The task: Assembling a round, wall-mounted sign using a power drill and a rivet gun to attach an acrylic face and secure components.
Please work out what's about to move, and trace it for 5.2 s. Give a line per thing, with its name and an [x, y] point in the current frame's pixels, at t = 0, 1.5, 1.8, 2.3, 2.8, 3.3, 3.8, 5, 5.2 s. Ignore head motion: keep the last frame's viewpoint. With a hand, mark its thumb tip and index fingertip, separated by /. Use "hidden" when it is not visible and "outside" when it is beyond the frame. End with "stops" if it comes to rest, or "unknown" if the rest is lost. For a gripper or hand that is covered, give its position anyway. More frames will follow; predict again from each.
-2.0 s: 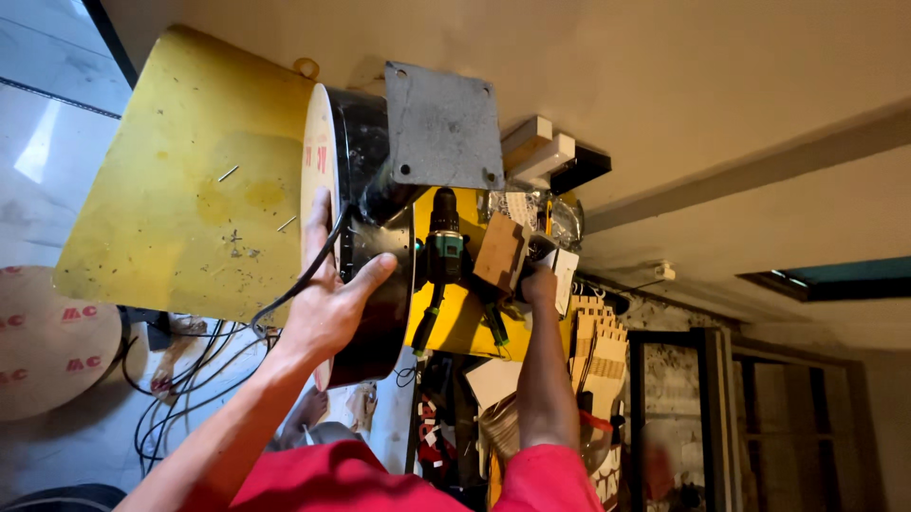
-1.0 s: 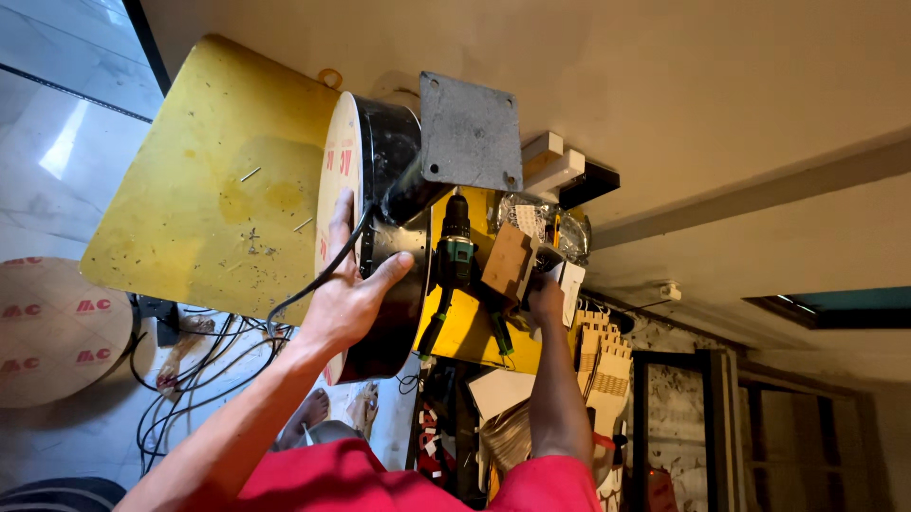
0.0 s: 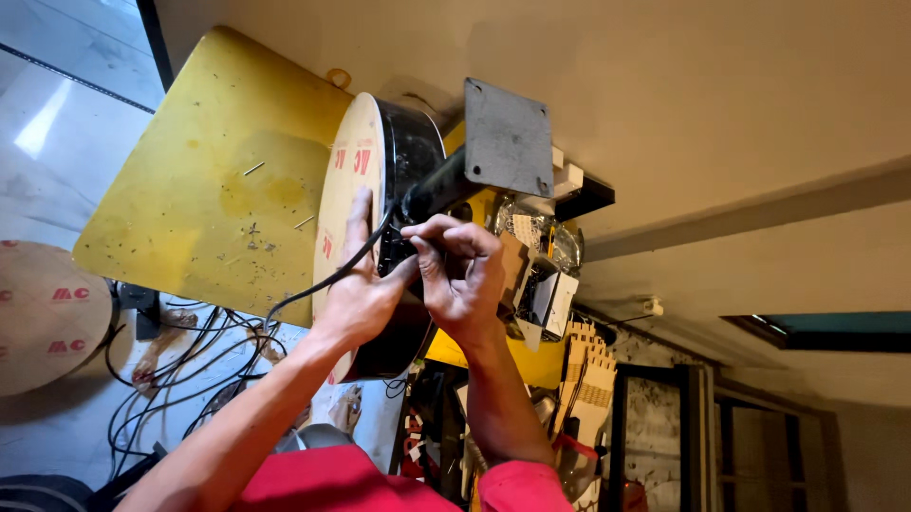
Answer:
black and green rivet gun: hidden [459, 317] [451, 317] [468, 357] [515, 349] [496, 319] [494, 323] [515, 319] [510, 324]
left hand: [420, 258]/[365, 187] [428, 262]/[367, 191] [430, 260]/[372, 192] [425, 250]/[369, 185] [427, 251]/[369, 188] [433, 260]/[371, 190] [432, 263]/[371, 192] [423, 276]/[372, 202] [422, 279]/[373, 202]
right hand: [420, 241]/[453, 233] [434, 302]/[473, 301] [445, 304]/[469, 300] [461, 371]/[467, 346] [505, 362]/[489, 337] [473, 313]/[468, 306] [467, 317]/[464, 313] [459, 323]/[477, 294] [459, 326]/[470, 302]

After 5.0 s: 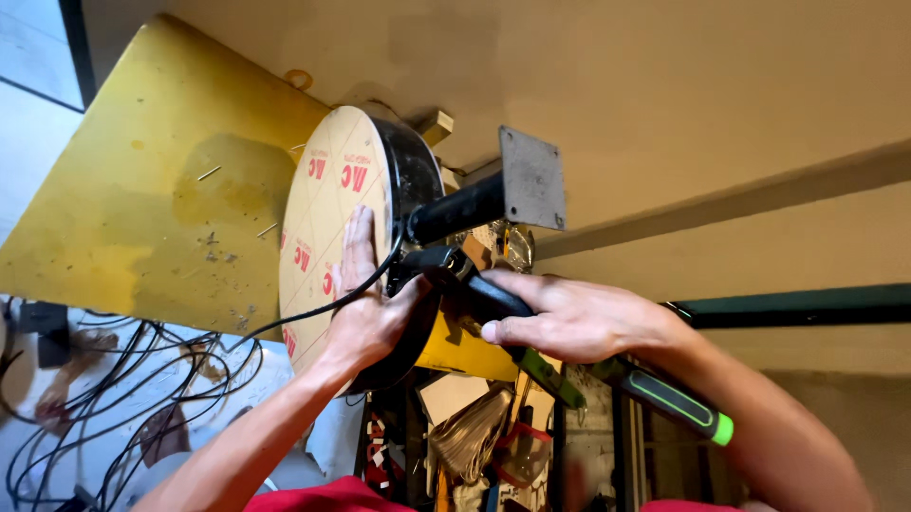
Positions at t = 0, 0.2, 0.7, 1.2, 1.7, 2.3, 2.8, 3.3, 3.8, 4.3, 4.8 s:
black and green rivet gun: [510, 316] [506, 319] [492, 319] [483, 320] [500, 324] [488, 325] [497, 325] [489, 321] [484, 328] [488, 323] [486, 335]
left hand: [422, 281]/[368, 210] [421, 283]/[370, 209] [415, 290]/[370, 211] [416, 287]/[370, 211] [419, 295]/[372, 219] [419, 282]/[370, 207] [426, 271]/[374, 200] [415, 287]/[370, 210] [412, 293]/[366, 217] [538, 463]/[468, 372] [598, 417]/[524, 393]
right hand: [480, 323]/[481, 295] [481, 325]/[476, 303] [476, 326]/[484, 334] [452, 329]/[472, 328] [475, 329]/[494, 341] [463, 339]/[479, 333] [491, 348]/[485, 349] [465, 334]/[481, 339] [464, 339]/[469, 338] [465, 337]/[469, 336] [447, 358]/[483, 339]

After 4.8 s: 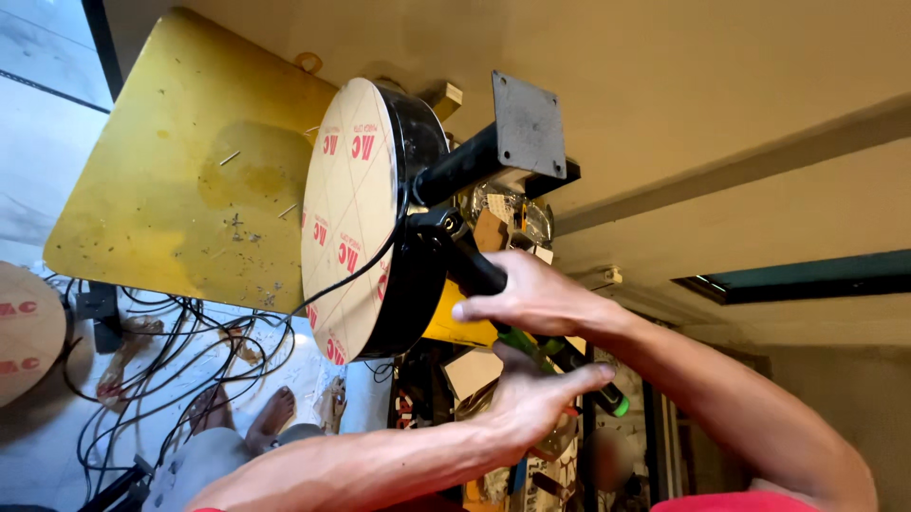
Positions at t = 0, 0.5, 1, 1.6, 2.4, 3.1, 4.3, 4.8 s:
round black sign with mounting bracket: [379, 220] [374, 220] [383, 233] [391, 227] [420, 215] [431, 213] [403, 201] [393, 205]
black and green rivet gun: [495, 293] [493, 290] [551, 309] [564, 340] [452, 313] [442, 289] [498, 265] [498, 265]
teal and black cordless drill: hidden hidden hidden [452, 235] [452, 235] [452, 235] [676, 288] [556, 232]
left hand: [608, 368]/[537, 353] [591, 370]/[558, 353] [444, 349]/[465, 289] [437, 306]/[457, 260] [449, 294]/[456, 247] [453, 286]/[460, 248] [439, 281]/[452, 228] [437, 275]/[450, 230]
right hand: [457, 315]/[492, 296] [468, 300]/[492, 298] [525, 327]/[516, 311] [549, 361]/[555, 380] [435, 282]/[440, 290] [424, 277]/[435, 276] [632, 308]/[639, 307] [573, 275]/[548, 213]

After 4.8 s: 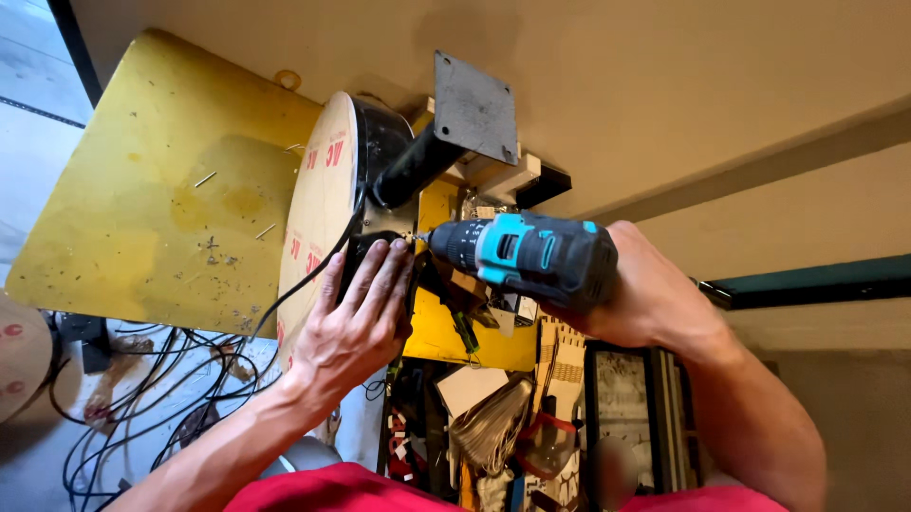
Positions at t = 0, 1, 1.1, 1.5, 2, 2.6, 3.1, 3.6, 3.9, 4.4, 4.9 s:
round black sign with mounting bracket: [350, 230] [351, 224] [352, 223] [353, 221] [354, 220] [351, 223] [350, 225] [348, 227] [346, 226] [357, 226] [374, 236]
teal and black cordless drill: [524, 256] [502, 243] [504, 239] [505, 234] [505, 231] [500, 234] [498, 235] [477, 241] [509, 251] [572, 269] [450, 258]
right hand: [539, 303]/[513, 237] [547, 280]/[540, 278] [555, 277]/[553, 278] [556, 275]/[555, 272] [556, 272]/[555, 269] [557, 278]/[548, 275] [543, 281]/[541, 279] [528, 279]/[535, 282] [553, 289]/[547, 293] [524, 307]/[558, 284] [407, 264]/[419, 259]

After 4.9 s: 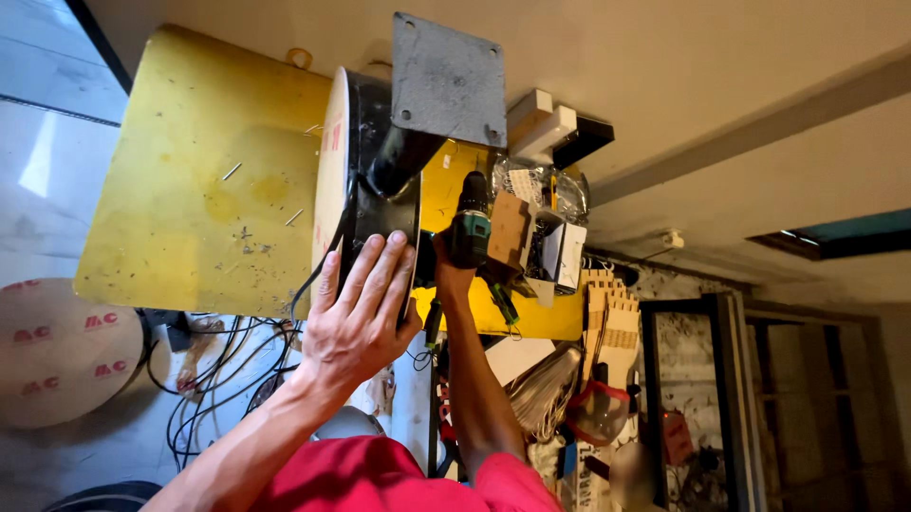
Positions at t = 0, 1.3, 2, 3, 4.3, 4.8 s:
round black sign with mounting bracket: [370, 213] [383, 201] [384, 211] [385, 228] [341, 208] [340, 201]
small blind rivet: hidden hidden hidden [541, 234] [414, 217] [411, 210]
left hand: [408, 295]/[415, 249] [413, 292]/[418, 244] [412, 298]/[418, 253] [413, 309]/[419, 268] [403, 299]/[410, 248] [398, 290]/[407, 238]
right hand: [432, 236]/[446, 229] [551, 244]/[548, 234] [535, 257]/[530, 258] [544, 241]/[553, 246] [424, 220]/[416, 214] [457, 245]/[460, 217]

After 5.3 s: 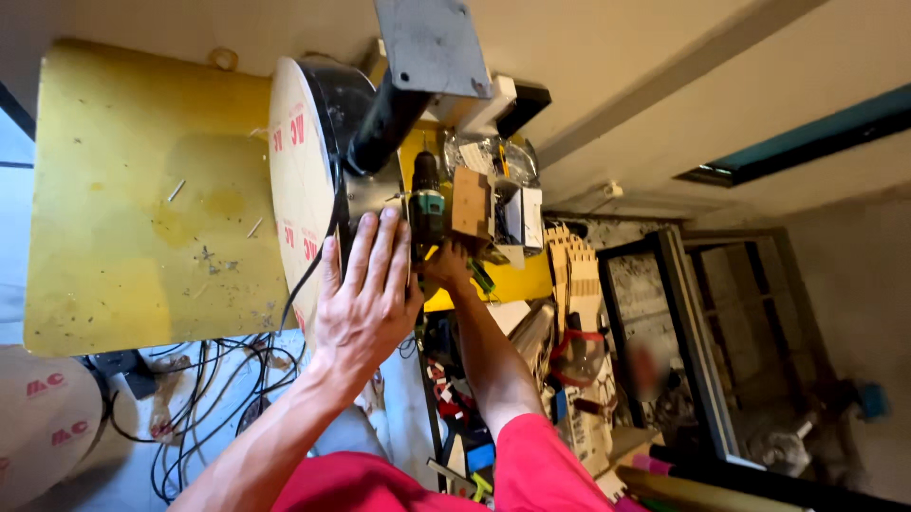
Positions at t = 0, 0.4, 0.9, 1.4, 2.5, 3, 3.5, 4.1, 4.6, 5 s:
round black sign with mounting bracket: [342, 199] [340, 192] [336, 201] [339, 198] [323, 205] [324, 205] [319, 205] stops
black and green rivet gun: [458, 267] [448, 262] [490, 280] [503, 262] [499, 251] [508, 248] [499, 241] [481, 240] [500, 240] [485, 240]
left hand: [408, 273]/[407, 222] [406, 271]/[409, 221] [402, 279]/[403, 230] [405, 275]/[406, 226] [399, 277]/[404, 229] [397, 274]/[402, 223] [391, 275]/[399, 223] [577, 316]/[557, 303] [516, 284]/[535, 284] [544, 322]/[522, 286]
right hand: [424, 259]/[440, 237] [427, 254]/[446, 232] [469, 284]/[495, 254] [482, 266]/[484, 238] [479, 251]/[482, 260] [475, 258]/[476, 236] [467, 250]/[494, 264] [455, 257]/[470, 259] [467, 248]/[487, 251] [450, 262]/[460, 261]

